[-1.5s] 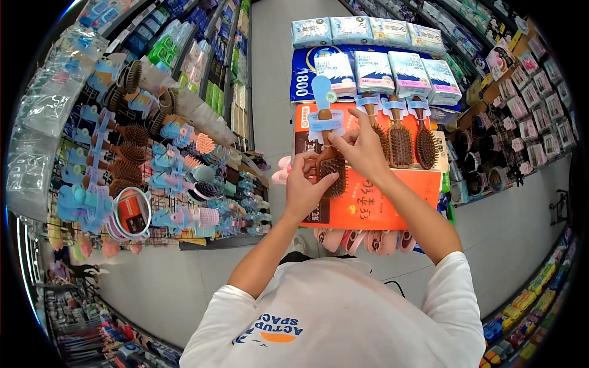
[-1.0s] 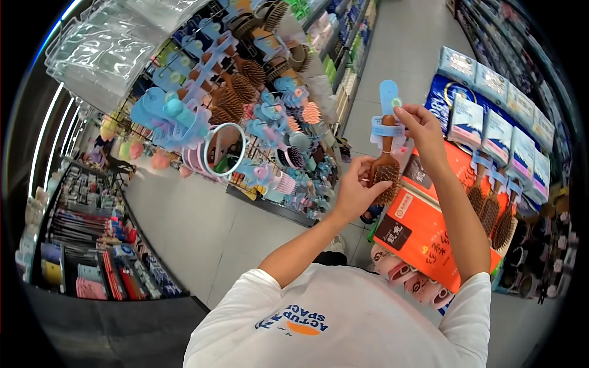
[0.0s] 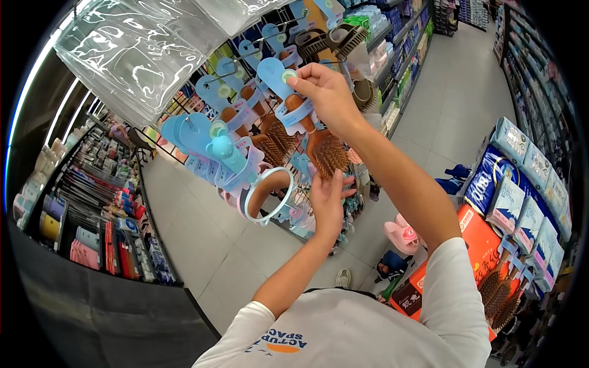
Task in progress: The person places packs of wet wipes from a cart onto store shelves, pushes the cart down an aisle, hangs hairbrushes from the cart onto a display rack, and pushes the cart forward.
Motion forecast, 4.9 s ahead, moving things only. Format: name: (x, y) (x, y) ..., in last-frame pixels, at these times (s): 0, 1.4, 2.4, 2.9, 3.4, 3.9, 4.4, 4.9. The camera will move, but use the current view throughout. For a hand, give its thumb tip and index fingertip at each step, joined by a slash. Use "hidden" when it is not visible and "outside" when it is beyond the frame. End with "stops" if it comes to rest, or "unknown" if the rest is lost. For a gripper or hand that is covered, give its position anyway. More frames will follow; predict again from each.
wide wooden paddle hairbrush with blue tag: (313, 134) (284, 122) (228, 305) stops
shopping cart loaded with goods: (479, 262) (479, 262) (479, 262) (479, 262) (470, 274) (469, 274) (477, 264) (479, 254)
left hand: (341, 173)/(338, 165) (336, 182)/(321, 169) (439, 257)/(442, 254) (398, 258)/(398, 255) (398, 279)/(397, 274) (400, 277)/(400, 273) (401, 272)/(400, 268) (407, 259)/(407, 257)
right hand: (291, 79)/(292, 83) (254, 71)/(259, 74) (502, 263)/(498, 260) outside (470, 364)/(465, 363) (468, 362)/(468, 361) (468, 355)/(468, 355) (469, 348)/(468, 348)

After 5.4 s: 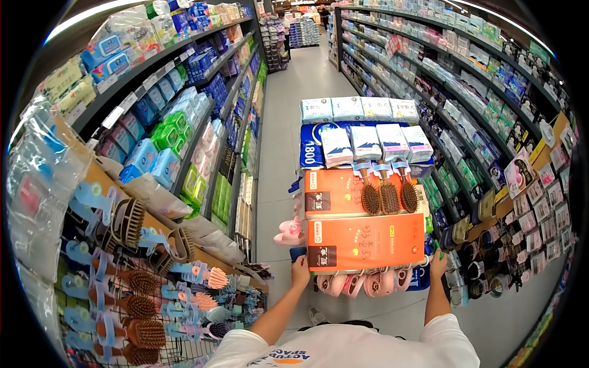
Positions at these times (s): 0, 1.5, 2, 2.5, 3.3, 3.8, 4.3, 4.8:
oval light wooden hairbrush with blue tag: (368, 189) (371, 181) (373, 205) (331, 221) (136, 304) (130, 292) (117, 284) (117, 284)
left hand: (305, 256)/(307, 256) (379, 187)/(366, 184) (383, 216)/(370, 206) (346, 249)/(331, 233) (180, 315)/(158, 316) (158, 301)/(151, 302) (181, 314)/(163, 321) (288, 248)/(285, 243)
right hand: (438, 249)/(438, 254) (367, 168)/(374, 164) (373, 173)/(374, 176) (321, 175)/(319, 182) (66, 272)/(75, 279) (72, 265)/(83, 270) (103, 277)/(93, 246) (345, 215)/(342, 212)

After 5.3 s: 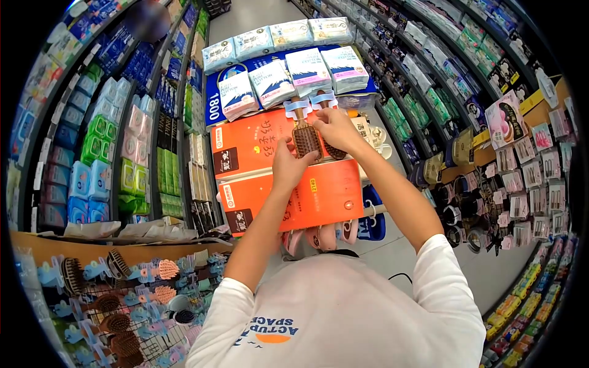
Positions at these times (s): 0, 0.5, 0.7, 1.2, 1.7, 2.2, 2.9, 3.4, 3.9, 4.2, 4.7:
rectangular wooden hairbrush with blue tag: (304, 132) (293, 130) (275, 142) (206, 212) (128, 317) outside (118, 364) (113, 356) stops
left hand: (314, 152)/(289, 139) (302, 144)/(299, 145) (279, 155)/(282, 153) (216, 230)/(220, 215) (160, 319)/(145, 318) (140, 364)/(132, 367) (136, 361)/(128, 365) (131, 358)/(130, 357) (139, 350)/(142, 354) (159, 295)/(156, 295) (293, 159)/(284, 146)
right hand: (315, 120)/(320, 113) (314, 114)/(311, 112) (324, 104)/(322, 110) (220, 146)/(219, 147) (103, 320)/(97, 298) outside outside (95, 367)/(92, 359) (104, 367)/(92, 351) (140, 294)/(137, 288) (344, 109)/(347, 111)

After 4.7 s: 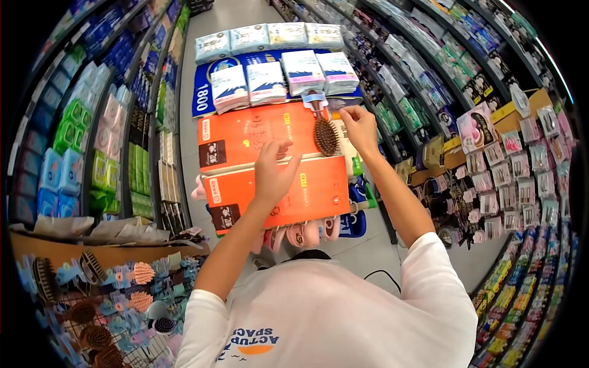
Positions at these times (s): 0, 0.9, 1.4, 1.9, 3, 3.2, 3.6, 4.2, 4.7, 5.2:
oval dark wooden hairbrush with blue tag: (323, 127) (333, 132) (316, 143) (252, 185) (82, 320) (85, 319) (77, 310) stops
left hand: (296, 155)/(287, 142) (337, 139)/(337, 140) (317, 161)/(322, 155) (269, 223)/(251, 195) (110, 337)/(93, 333) (109, 334)/(93, 331) (142, 307)/(136, 305) (255, 326)/(256, 329) (211, 228)/(216, 228) (218, 218)/(226, 213)
right hand: (342, 111)/(343, 113) (340, 115)/(338, 116) (313, 85)/(330, 79) (237, 143)/(233, 144) unknown

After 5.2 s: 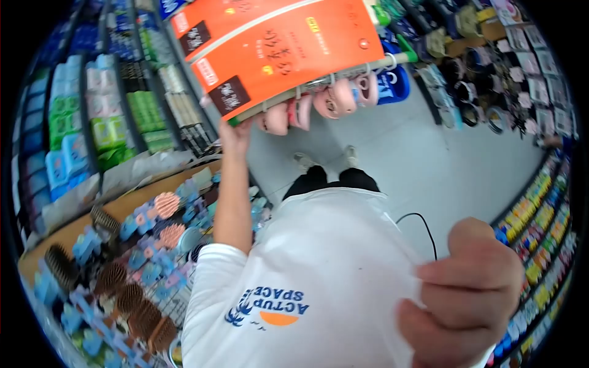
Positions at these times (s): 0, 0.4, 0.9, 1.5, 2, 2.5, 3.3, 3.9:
shopping cart loaded with goods: (276, 28) (289, 23) (309, 40) (337, 45) (322, 72) (357, 123) (403, 227) (393, 274)
left hand: (222, 109)/(232, 102) (225, 106)/(234, 98) (239, 139)/(247, 130) (266, 163)/(274, 155) (267, 178)/(267, 168) (275, 209)/(275, 194) (299, 258)/(296, 244) (300, 282)/(300, 269)
right hand: (360, 362)/(417, 336) outside (522, 323)/(532, 305) (435, 82)/(440, 89) (426, 117)/(432, 118) (441, 172)/(442, 171) (439, 260)/(440, 260) (422, 299)/(423, 298)

